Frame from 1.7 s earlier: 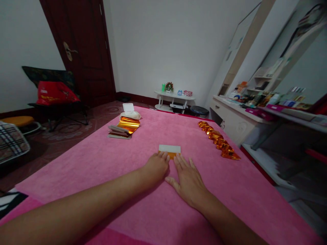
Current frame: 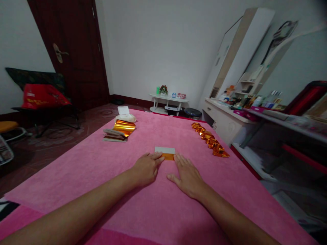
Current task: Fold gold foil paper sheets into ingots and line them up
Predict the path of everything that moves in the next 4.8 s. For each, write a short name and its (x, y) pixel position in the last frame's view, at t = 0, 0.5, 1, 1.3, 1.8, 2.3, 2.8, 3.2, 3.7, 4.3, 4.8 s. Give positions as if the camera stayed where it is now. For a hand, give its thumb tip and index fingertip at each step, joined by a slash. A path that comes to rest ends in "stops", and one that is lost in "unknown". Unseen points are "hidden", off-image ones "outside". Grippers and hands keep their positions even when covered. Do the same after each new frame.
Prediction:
gold foil paper sheet with grey backing: (165, 154) (165, 152) (165, 154) (165, 153) (166, 148) (162, 141) (164, 140) (163, 142) (159, 146) (158, 143) (161, 145)
left hand: (158, 166)/(166, 158) (162, 167)/(163, 155) (156, 167)/(160, 155) (157, 165)/(161, 155) (154, 142)/(151, 135) (152, 138)/(154, 138) (157, 144)/(160, 145) (159, 146)/(162, 149) (160, 149)/(161, 151) (156, 145)/(155, 143) (156, 147)/(158, 146)
right hand: (168, 175)/(175, 155) (168, 174)/(174, 156) (146, 178)/(154, 153) (173, 164)/(177, 154) (172, 150)/(174, 150) (165, 149)/(164, 148) (169, 146)/(169, 148) (166, 148)/(167, 149) (163, 153)/(163, 155) (164, 150)/(162, 146) (170, 147)/(170, 145)

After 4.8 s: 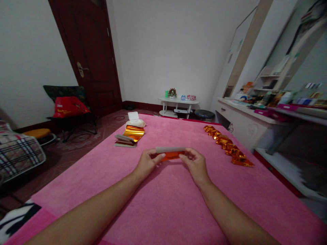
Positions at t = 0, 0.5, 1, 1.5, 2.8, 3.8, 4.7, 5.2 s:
gold foil paper sheet with grey backing: (171, 152) (170, 161) (169, 157) (171, 166) (170, 156) stops
left hand: (166, 155)/(168, 153) (163, 157)/(167, 155) (162, 150)/(159, 157) (164, 162)/(168, 164) (169, 168)/(174, 167) (170, 166)/(175, 168) (170, 162)/(171, 165) (171, 163)/(173, 165)
right hand: (181, 155)/(180, 152) (186, 157)/(181, 157) (176, 160)/(177, 169) (178, 169)/(179, 165) (179, 167)/(176, 166) (181, 166)/(175, 166) (184, 166)/(175, 168) (185, 167)/(175, 168)

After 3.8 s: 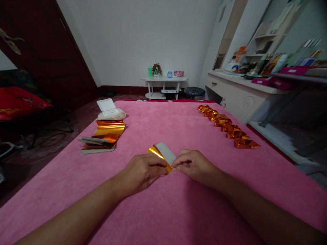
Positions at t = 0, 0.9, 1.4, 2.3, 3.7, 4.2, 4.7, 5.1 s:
left hand: (164, 174)/(171, 173) (164, 166)/(166, 170) (165, 167)/(168, 169) (165, 163)/(159, 168) (163, 163)/(160, 166) (164, 163)/(159, 167) (163, 164)/(160, 161) (159, 165)/(160, 160)
right hand: (178, 167)/(171, 169) (182, 167)/(171, 172) (183, 167)/(171, 171) (184, 168)/(171, 171) (181, 169)/(165, 168) (177, 170)/(171, 173) (173, 173)/(172, 175) (177, 175)/(164, 175)

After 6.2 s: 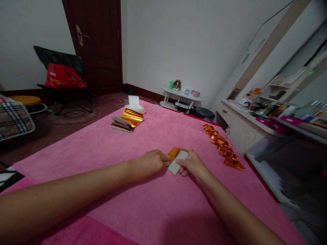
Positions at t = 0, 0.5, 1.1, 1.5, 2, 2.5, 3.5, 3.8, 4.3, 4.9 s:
gold foil paper sheet with grey backing: (177, 160) (176, 160) (174, 155) (174, 155) (175, 156) (175, 156) (176, 159) (172, 158) (171, 158) (169, 159)
left hand: (167, 168)/(169, 168) (169, 169)/(175, 169) (162, 167)/(171, 167) (162, 167)/(170, 168) (162, 164)/(172, 166) (163, 167)/(176, 166) (167, 162)/(174, 160) (168, 164)/(169, 166) (167, 170)/(168, 170) (168, 173)/(168, 174)
right hand: (177, 159)/(181, 149) (178, 171)/(173, 168) (176, 165)/(173, 167) (175, 165)/(176, 168) (175, 168)/(172, 169) (177, 167)/(178, 170) (182, 170)/(177, 172) (186, 170)/(179, 171) (179, 171)/(176, 170) (177, 174)/(177, 173)

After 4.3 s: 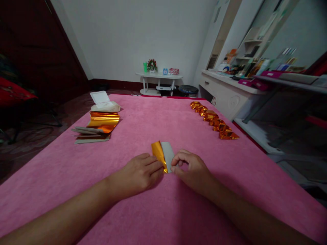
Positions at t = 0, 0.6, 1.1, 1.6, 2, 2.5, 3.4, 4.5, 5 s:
right hand: (176, 167)/(173, 168) (175, 171)/(174, 171) (176, 172)/(174, 172) (175, 171)/(174, 171) (177, 171)/(174, 170) (176, 171)/(174, 170) (175, 171)/(173, 170) (176, 175)/(167, 180) (175, 175)/(167, 179)

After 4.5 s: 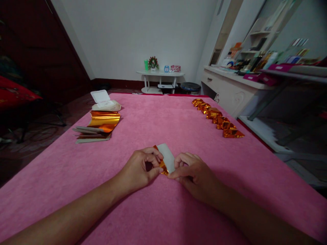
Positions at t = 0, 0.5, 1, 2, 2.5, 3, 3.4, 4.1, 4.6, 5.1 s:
left hand: (161, 168)/(160, 173) (161, 168)/(159, 173) (162, 168)/(157, 171) (164, 185)/(169, 178) (166, 181)/(171, 175) (167, 182)/(173, 172) (169, 183)/(174, 175) (169, 184)/(175, 173) (169, 183)/(174, 174) (167, 183)/(176, 171)
right hand: (177, 175)/(168, 180) (176, 175)/(168, 180) (176, 175)/(168, 180) (184, 170)/(170, 165) (177, 165)/(172, 169) (174, 162)/(173, 162) (177, 168)/(175, 172) (174, 162)/(171, 161) (175, 160)/(173, 154) (175, 160)/(173, 154)

